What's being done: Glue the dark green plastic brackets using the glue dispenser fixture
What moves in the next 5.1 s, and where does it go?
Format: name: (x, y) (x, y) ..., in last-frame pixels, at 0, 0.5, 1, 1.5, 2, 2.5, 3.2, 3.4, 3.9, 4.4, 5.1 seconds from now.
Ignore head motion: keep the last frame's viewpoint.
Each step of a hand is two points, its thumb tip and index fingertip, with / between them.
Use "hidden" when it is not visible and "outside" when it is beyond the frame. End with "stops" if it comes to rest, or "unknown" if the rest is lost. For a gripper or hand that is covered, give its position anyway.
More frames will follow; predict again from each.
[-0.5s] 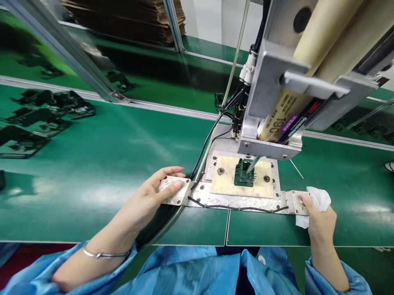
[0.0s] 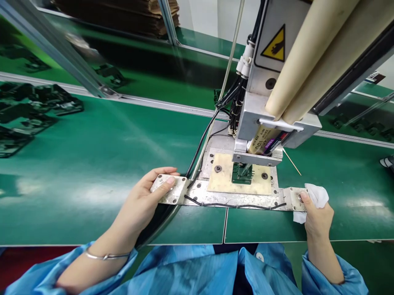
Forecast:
dark green plastic bracket: (242, 173) (242, 173) (242, 173) (242, 173) (242, 173) (242, 173) (242, 173) (242, 173) (242, 173) (235, 200) outside
white wiping cloth: (314, 197) (313, 197) (316, 198) (317, 198) (317, 197) (316, 197) (316, 197) (316, 197) (316, 198) (315, 197) (266, 291)
left hand: (177, 177)/(175, 171) (179, 178)/(175, 170) (180, 178)/(175, 171) (181, 178)/(176, 171) (181, 177)/(176, 171) (181, 176)/(176, 171) (181, 177)/(175, 171) (180, 177)/(176, 171) (240, 188)/(237, 153) (245, 191)/(241, 193) (241, 276)/(247, 289)
right hand: (300, 192)/(307, 190) (299, 191)/(305, 190) (300, 191)/(307, 189) (302, 191)/(309, 188) (302, 191)/(310, 189) (301, 191)/(309, 188) (301, 191)/(308, 188) (300, 191)/(308, 188) (300, 191)/(307, 190) (302, 193)/(309, 191) outside

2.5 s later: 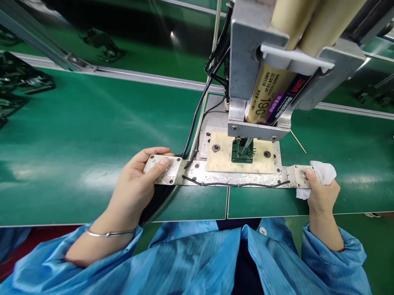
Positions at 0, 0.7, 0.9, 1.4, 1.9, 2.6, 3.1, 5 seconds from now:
dark green plastic bracket: (243, 150) (243, 150) (243, 150) (243, 150) (234, 179) (220, 279) (233, 244) (202, 67)
dark green plastic bracket: (103, 45) (103, 45) (103, 45) (103, 45) (103, 45) (103, 45) (103, 45) (153, 124)
white wiping cloth: (321, 175) (320, 174) (320, 175) (320, 175) (319, 174) (269, 266) (273, 287) (323, 182)
left hand: (174, 156)/(169, 151) (173, 156)/(168, 151) (173, 157)/(169, 151) (239, 167)/(235, 130) (245, 169)/(241, 172) (240, 260)/(249, 263) outside/(217, 240) (157, 127)/(179, 107)
right hand: (306, 168)/(313, 166) (305, 169)/(312, 165) (304, 169)/(312, 166) (304, 169)/(311, 168) (306, 171)/(313, 169) outside/(263, 276) (260, 275)/(269, 289) (314, 171)/(315, 177)

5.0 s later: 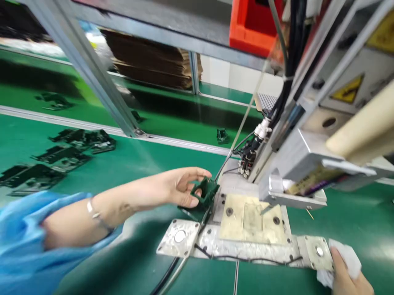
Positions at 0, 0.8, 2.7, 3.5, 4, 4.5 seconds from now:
dark green plastic bracket: (201, 199) (259, 214) stops
white wiping cloth: (344, 261) (346, 263) (334, 250) stops
left hand: (202, 201)/(214, 179) (263, 228)/(256, 199) (193, 222)/(188, 212) (194, 222)/(189, 212) unknown
right hand: (329, 244)/(332, 251) (337, 252)/(335, 252) (317, 239)/(320, 234) (318, 238)/(322, 234) unknown

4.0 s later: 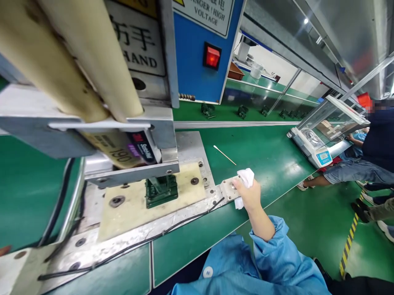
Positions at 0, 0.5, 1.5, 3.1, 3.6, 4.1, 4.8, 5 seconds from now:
dark green plastic bracket: (161, 189) (161, 189) (161, 189) (32, 97) (68, 107) stops
dark green plastic bracket: hidden hidden hidden hidden outside outside (152, 191) (153, 190)
white wiping cloth: (249, 182) (248, 182) (256, 176) hidden hidden hidden (248, 184) (248, 184)

